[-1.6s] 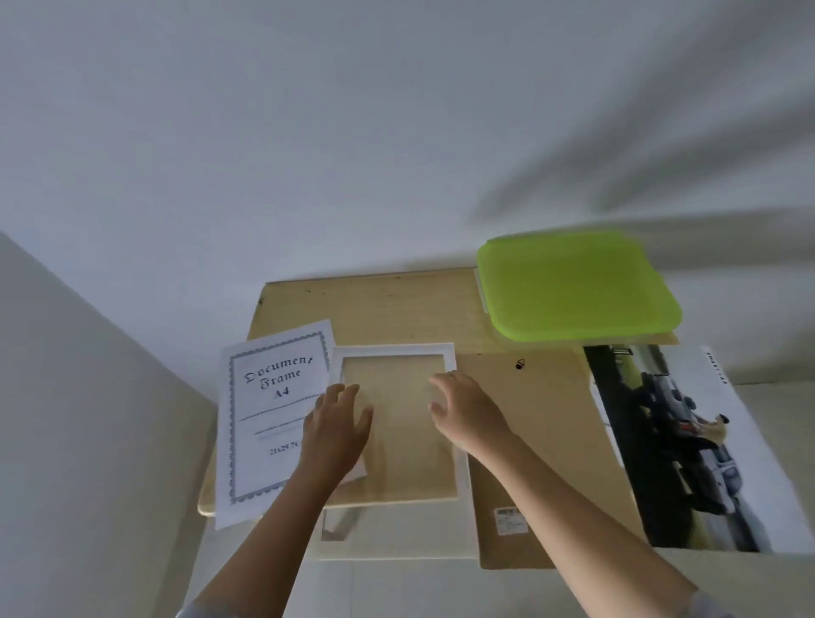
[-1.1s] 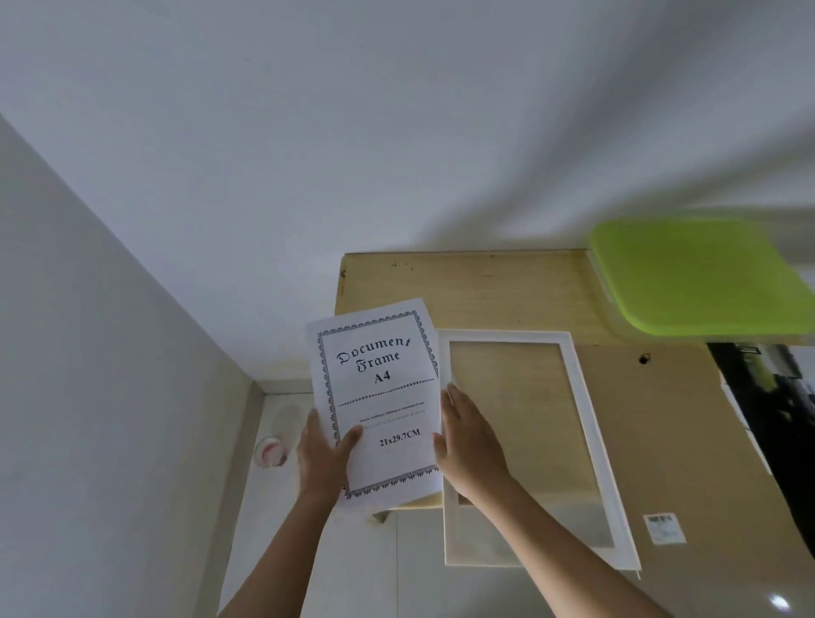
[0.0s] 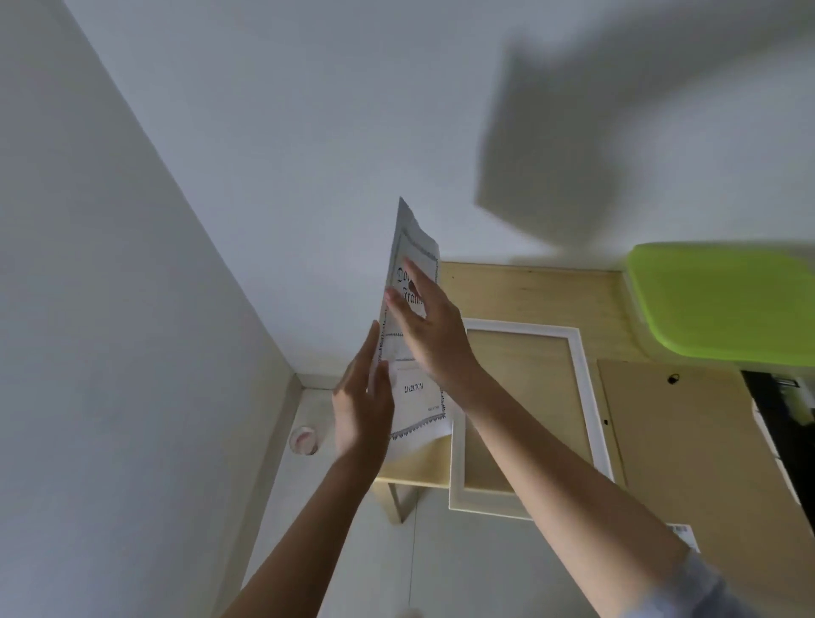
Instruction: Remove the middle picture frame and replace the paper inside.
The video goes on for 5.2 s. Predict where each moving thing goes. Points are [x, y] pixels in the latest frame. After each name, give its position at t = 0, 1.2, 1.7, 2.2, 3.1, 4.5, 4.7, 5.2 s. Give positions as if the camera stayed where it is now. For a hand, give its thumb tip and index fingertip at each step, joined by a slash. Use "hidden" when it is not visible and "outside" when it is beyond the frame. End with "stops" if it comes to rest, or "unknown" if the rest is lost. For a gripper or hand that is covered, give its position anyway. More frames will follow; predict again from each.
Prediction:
white "Document Frame A4" paper: [410, 334] [522, 436] [514, 428] [512, 420] [493, 411] [446, 392] stops
white picture frame: [528, 414] [528, 414] [525, 416] [525, 414] [506, 405] stops
brown backing board: [707, 478] [707, 478] [707, 478] [707, 478] [707, 478] [689, 471] [690, 471] [700, 485]
left hand: [382, 359]/[372, 319] [463, 408]/[453, 382] [474, 409]/[455, 385] [457, 392]/[451, 379] [439, 381]/[434, 368] [656, 488]/[636, 459] [658, 487]/[633, 456] [663, 491]/[625, 447]
right hand: [387, 290]/[402, 257] [598, 395]/[594, 396] [514, 424]/[516, 388] [520, 401]/[529, 369] [555, 396]/[574, 372] [764, 482]/[771, 457] [772, 488]/[776, 454] [788, 503]/[776, 467]

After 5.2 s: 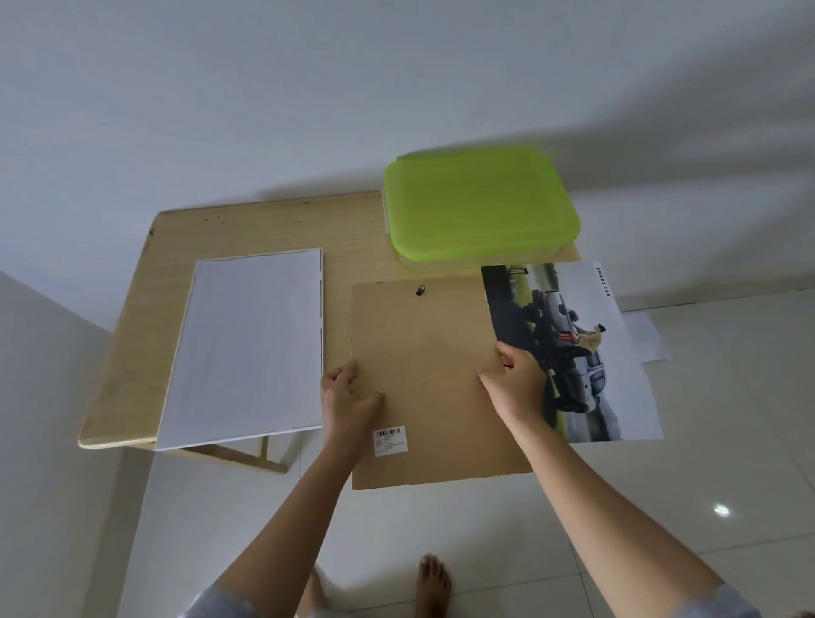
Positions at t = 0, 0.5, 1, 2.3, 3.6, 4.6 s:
brown backing board: [430, 377] [316, 391] [246, 354] [251, 347] [248, 341] [243, 337]
left hand: [377, 391]/[354, 359] [253, 407]/[235, 370] [184, 370]/[171, 343] [181, 354]/[179, 337] [188, 364]/[178, 342] [220, 415]/[175, 360]
right hand: [485, 376]/[487, 347] [380, 384]/[395, 352] [299, 345]/[307, 326] [301, 339]/[319, 309] [299, 337]/[321, 306] [279, 401]/[326, 334]

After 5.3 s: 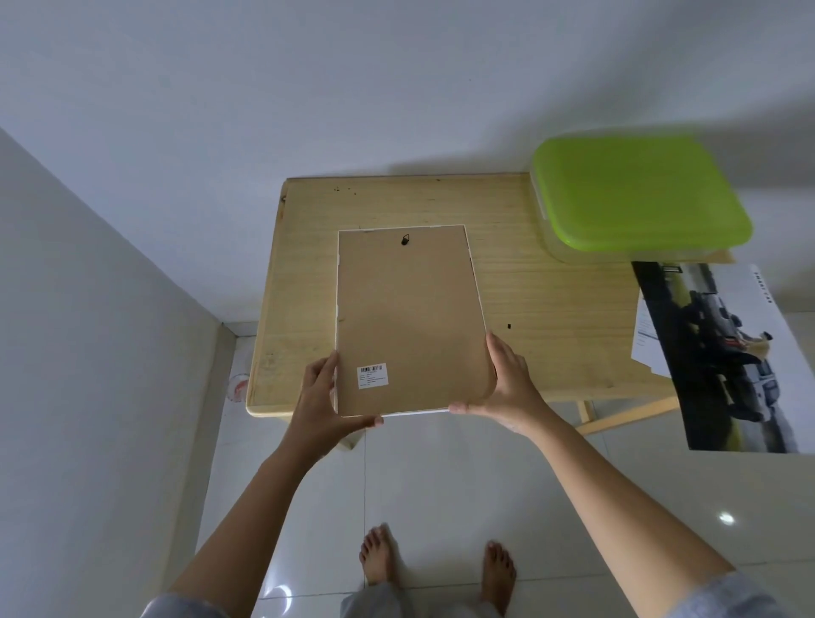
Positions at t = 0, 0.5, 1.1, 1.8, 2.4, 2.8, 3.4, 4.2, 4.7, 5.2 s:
white picture frame: [410, 316] [411, 312] [412, 311] [411, 311] [409, 313] [411, 319] [411, 319] [414, 317] [425, 165] [401, 87]
brown backing board: [410, 316] [411, 312] [412, 311] [411, 311] [409, 313] [411, 319] [411, 319] [414, 317] [417, 170] hidden
left hand: [384, 422]/[342, 345] [382, 410]/[340, 348] [377, 393]/[335, 347] [373, 370]/[336, 342] [375, 361]/[339, 334] [398, 281]/[377, 250] [399, 282]/[382, 260] [370, 309]/[343, 287] [404, 4]/outside outside
right hand: [446, 405]/[490, 329] [444, 394]/[489, 326] [450, 387]/[490, 329] [455, 373]/[480, 333] [477, 366]/[480, 336] [434, 270]/[444, 243] [426, 262]/[439, 260] [462, 288]/[476, 260] [446, 137]/[464, 75] [359, 107]/[377, 7]

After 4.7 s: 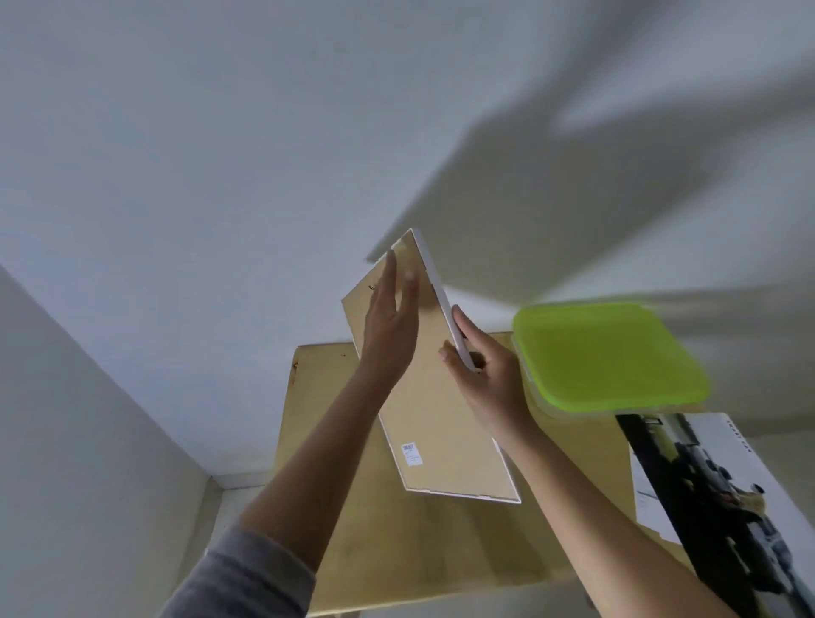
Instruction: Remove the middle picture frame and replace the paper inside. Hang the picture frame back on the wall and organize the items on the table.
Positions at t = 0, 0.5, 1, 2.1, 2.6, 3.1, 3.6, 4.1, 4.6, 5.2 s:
white "Document Frame A4" paper: hidden [412, 295] [443, 249] outside outside outside outside outside [532, 13] [532, 13]
white picture frame: [430, 372] [413, 333] [447, 249] outside outside outside outside outside [528, 99] [528, 99]
left hand: [412, 275]/[392, 251] [370, 234]/[337, 196] [351, 136]/[333, 105] outside outside outside outside outside outside [566, 355]/[539, 340]
right hand: [446, 350]/[456, 308] [384, 358]/[397, 296] [518, 220]/[525, 194] outside outside outside outside outside [726, 23]/[732, 2] [694, 350]/[694, 336]

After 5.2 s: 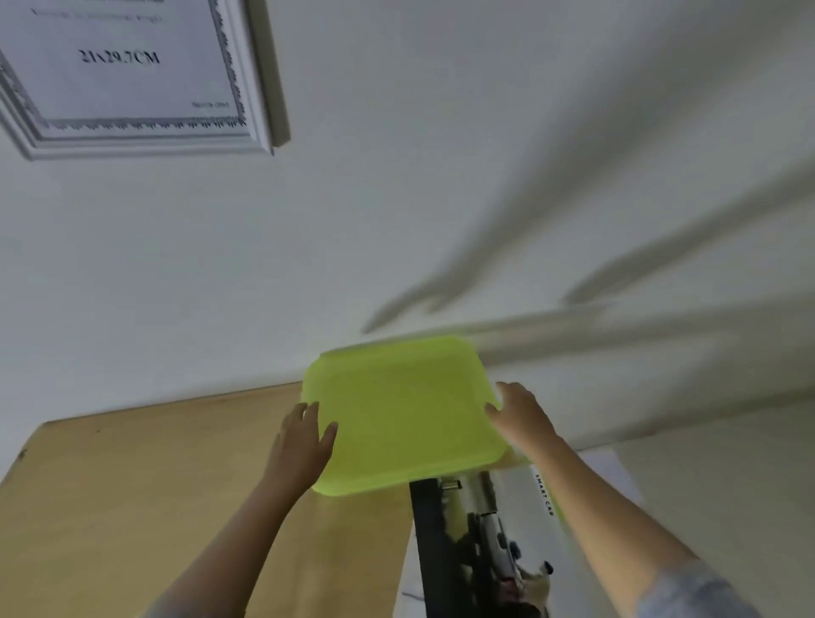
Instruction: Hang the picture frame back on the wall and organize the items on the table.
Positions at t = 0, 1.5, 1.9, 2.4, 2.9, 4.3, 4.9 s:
green plastic lid: [402, 413] [180, 524] outside [162, 613] [133, 597] stops
car poster: [499, 550] [499, 550] [499, 550] [499, 550] [499, 550] [518, 554] [398, 424]
left hand: [333, 423]/[313, 402] outside outside outside [338, 601]/[329, 558] [430, 471]/[419, 430] [309, 386]/[299, 370]
right hand: [487, 401]/[497, 380] [247, 533]/[277, 488] outside/[244, 585] outside/[251, 579] [468, 593]/[477, 554] [663, 547]/[651, 522] [479, 383]/[493, 362]

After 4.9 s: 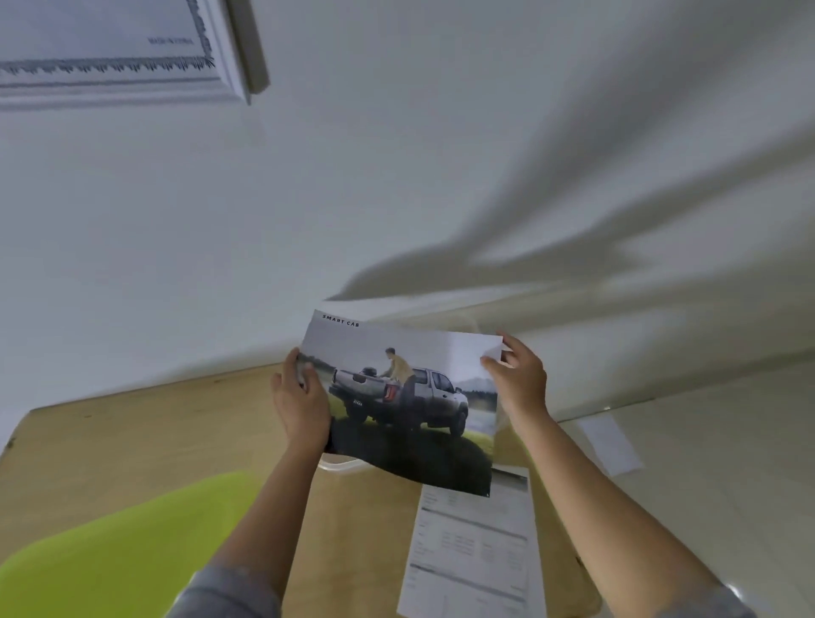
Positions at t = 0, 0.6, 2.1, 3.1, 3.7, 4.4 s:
white specification sheets: [471, 550] [471, 550] [471, 550] [503, 584] [519, 523] [400, 392]
left hand: [306, 365]/[295, 348] [337, 407]/[324, 380] [457, 465]/[448, 439] outside/[459, 584] [491, 571]/[472, 531] [330, 376]/[314, 363]
right hand: [485, 356]/[499, 333] [471, 361]/[465, 354] [529, 476]/[528, 453] outside [605, 597]/[601, 556] [460, 386]/[463, 371]

